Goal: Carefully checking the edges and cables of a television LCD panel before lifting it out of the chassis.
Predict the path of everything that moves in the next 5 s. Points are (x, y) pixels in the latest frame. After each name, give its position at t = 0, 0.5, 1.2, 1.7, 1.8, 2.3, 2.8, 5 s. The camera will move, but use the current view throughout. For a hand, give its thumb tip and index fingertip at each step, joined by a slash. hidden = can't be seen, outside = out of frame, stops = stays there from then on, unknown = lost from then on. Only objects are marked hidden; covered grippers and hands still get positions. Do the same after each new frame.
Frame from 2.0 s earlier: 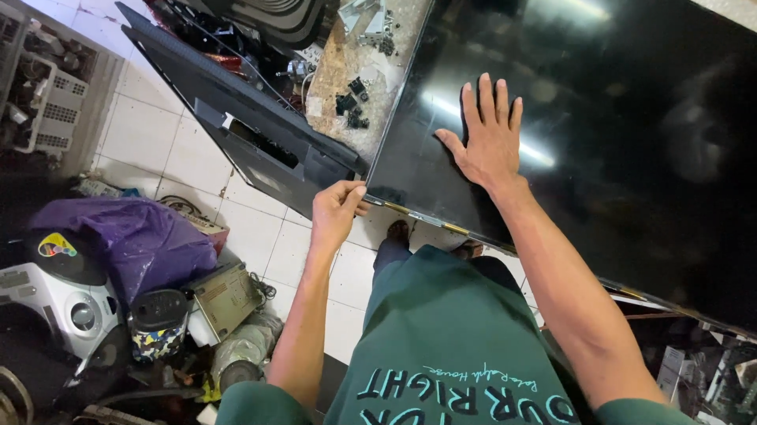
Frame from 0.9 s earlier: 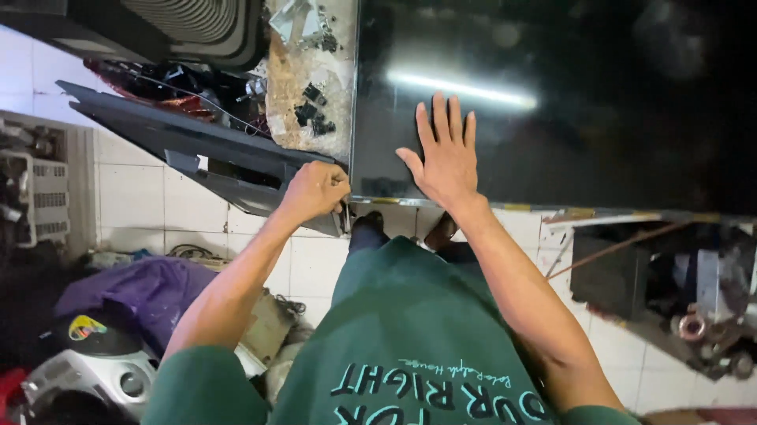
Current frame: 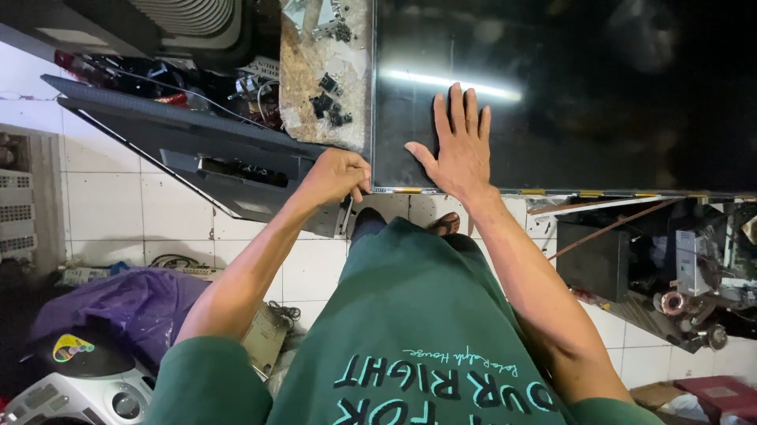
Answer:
left hand: (365, 174)/(372, 173) (367, 174)/(369, 185) (374, 175)/(371, 189) (373, 173)/(370, 188) (373, 173)/(369, 192) (365, 176)/(371, 169) (428, 206)/(430, 212) unknown
right hand: (407, 143)/(436, 97) (409, 143)/(439, 94) (409, 142)/(439, 93) (403, 138)/(439, 91) (404, 138)/(439, 91) (529, 146)/(528, 131) (670, 205)/(652, 207) outside

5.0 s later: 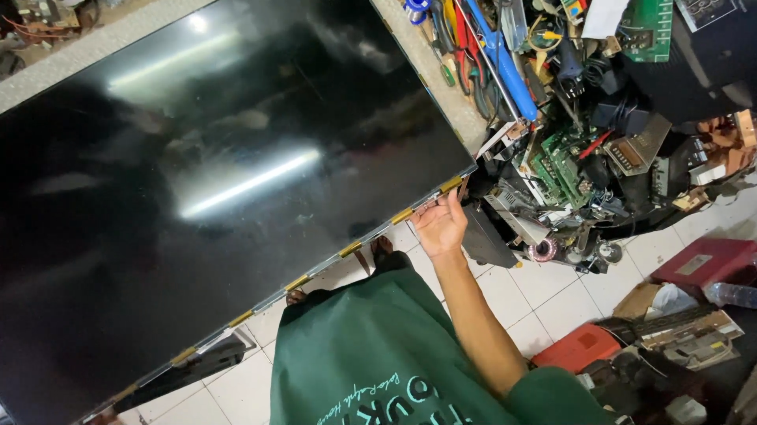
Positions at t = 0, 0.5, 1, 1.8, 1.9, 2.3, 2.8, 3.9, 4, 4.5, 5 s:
right hand: (457, 189)/(436, 192) (464, 183)/(447, 179) (480, 153)/(472, 153) (472, 146)/(465, 151) (471, 148)/(466, 154) (474, 152)/(467, 159) (477, 149)/(469, 154) (474, 155)/(469, 159) stops

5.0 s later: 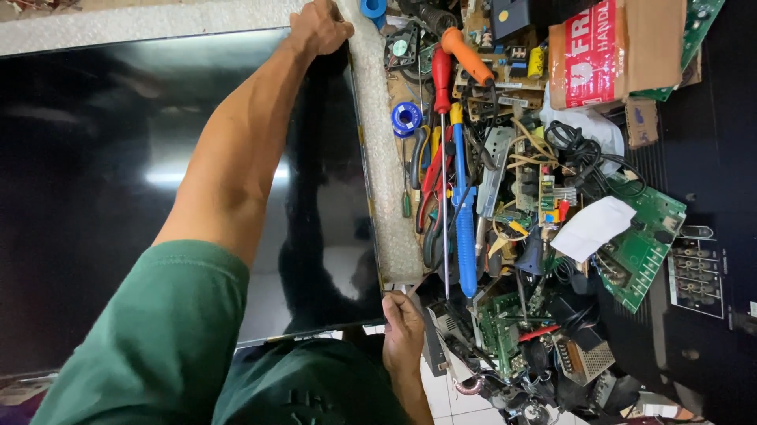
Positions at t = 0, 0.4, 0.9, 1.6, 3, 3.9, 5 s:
black television LCD panel: (130, 189) (130, 189) (130, 189) (106, 235) (70, 254) (51, 259) outside
left hand: (347, 27)/(339, 21) (323, 18)/(328, 22) (69, 276)/(61, 261) (63, 374)/(62, 367) outside outside outside
right hand: (387, 299)/(380, 302) (388, 298)/(382, 296) (394, 313)/(375, 300) (315, 340)/(300, 330) (244, 365)/(245, 344) (238, 369)/(245, 346) (229, 366)/(225, 356)

